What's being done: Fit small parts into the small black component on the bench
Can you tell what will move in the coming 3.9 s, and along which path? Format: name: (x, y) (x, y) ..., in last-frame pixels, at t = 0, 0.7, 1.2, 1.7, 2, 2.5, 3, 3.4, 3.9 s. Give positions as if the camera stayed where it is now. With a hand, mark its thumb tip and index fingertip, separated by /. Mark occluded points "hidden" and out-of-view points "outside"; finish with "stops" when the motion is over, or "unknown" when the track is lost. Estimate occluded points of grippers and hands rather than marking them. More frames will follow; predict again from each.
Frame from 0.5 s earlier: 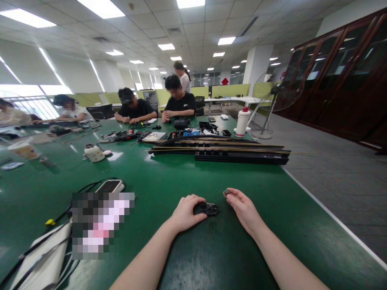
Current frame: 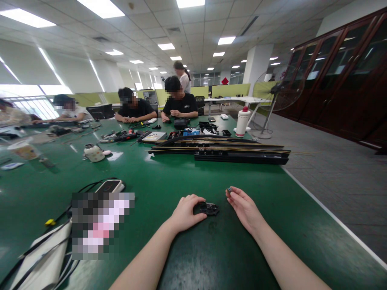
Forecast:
tiny gray metallic insert: (229, 191) (229, 191) (228, 191) (219, 198) (212, 205) (209, 209) (209, 209) (210, 209) (209, 205)
right hand: (231, 192)/(231, 189) (231, 193)/(230, 189) (230, 193)/(230, 189) (219, 202)/(219, 196) (215, 209)/(213, 201) (211, 216)/(207, 209) (212, 217)/(208, 209) (213, 219)/(209, 210) (215, 215)/(210, 201)

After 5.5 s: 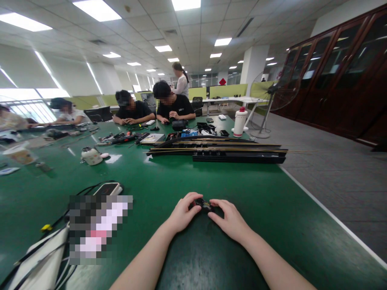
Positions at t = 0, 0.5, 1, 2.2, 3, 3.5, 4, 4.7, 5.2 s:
tiny gray metallic insert: (206, 205) (207, 205) (209, 205) (208, 209) (215, 200) (221, 194) (225, 192) stops
left hand: (199, 206)/(203, 197) (200, 213)/(203, 197) (203, 214)/(205, 202) (202, 218)/(203, 203) stops
right hand: (210, 213)/(208, 202) (212, 212)/(210, 200) (214, 209)/(212, 197) (211, 216)/(206, 211) (215, 203)/(215, 197) (221, 197)/(222, 192) (227, 193)/(226, 190) stops

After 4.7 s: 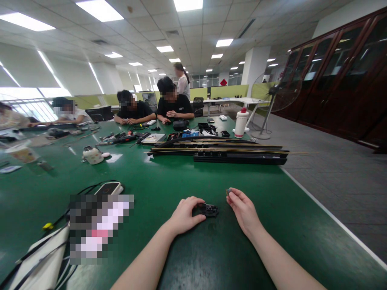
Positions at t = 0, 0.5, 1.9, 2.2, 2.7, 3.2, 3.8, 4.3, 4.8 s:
tiny gray metallic insert: (228, 192) (227, 193) (209, 210) (209, 208) stops
right hand: (230, 193)/(230, 190) (228, 193)/(229, 190) (212, 219)/(207, 212) (214, 219)/(209, 202) (215, 218)/(210, 201) (215, 216)/(210, 200) stops

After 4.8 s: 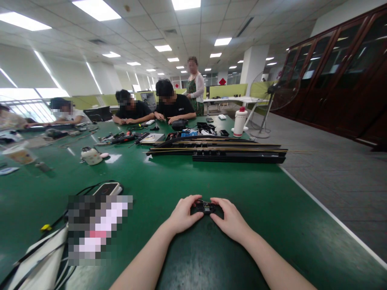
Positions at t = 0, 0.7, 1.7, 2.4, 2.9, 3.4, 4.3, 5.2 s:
tiny gray metallic insert: (206, 206) (207, 208) (208, 210) (211, 205) (215, 200) (218, 197) stops
right hand: (213, 214)/(209, 200) (213, 215)/(208, 203) (211, 217)/(207, 211) (213, 209)/(211, 204) (215, 204)/(215, 195) (218, 200)/(218, 194) (222, 196)/(222, 192) (221, 197)/(222, 192)

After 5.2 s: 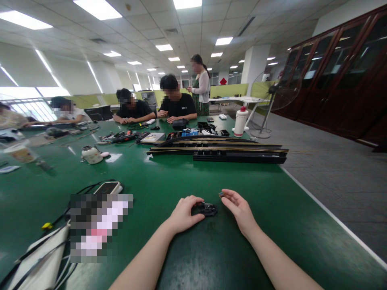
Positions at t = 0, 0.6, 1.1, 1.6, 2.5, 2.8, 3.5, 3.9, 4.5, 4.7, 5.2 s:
tiny gray metallic insert: (221, 195) (209, 205) (208, 208) (207, 207) (206, 205) (206, 207) (207, 206) (209, 208) (208, 207) (212, 205) (218, 197)
right hand: (222, 197)/(222, 192) (211, 210)/(208, 205) (212, 215)/(207, 204) (220, 202)/(215, 197) (224, 201)/(216, 197) (223, 201)/(216, 198) (212, 210)/(207, 204) (211, 215)/(209, 210) (211, 213)/(208, 208) (214, 208)/(212, 203) (218, 200)/(219, 195)

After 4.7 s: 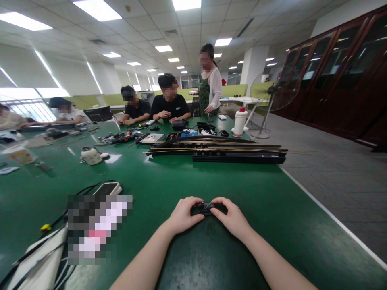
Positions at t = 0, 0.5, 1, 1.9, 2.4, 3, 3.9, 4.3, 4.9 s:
tiny gray metallic insert: (211, 205) (218, 197) (221, 195) (226, 191) (226, 191) (219, 196) (208, 209) (207, 205) (206, 205)
left hand: (202, 218)/(203, 203) (202, 218)/(204, 203) (201, 218)/(203, 203) (201, 218)/(203, 203) (201, 217)/(203, 203) (201, 218)/(203, 203) (202, 217)/(204, 203) (200, 212)/(204, 199) (200, 209)/(203, 200)
right hand: (213, 209)/(211, 203) (217, 200)/(218, 195) (223, 196)/(222, 192) (228, 192)/(227, 189) (228, 192)/(227, 189) (219, 198)/(220, 194) (211, 217)/(206, 209) (213, 216)/(208, 202) (215, 214)/(209, 202)

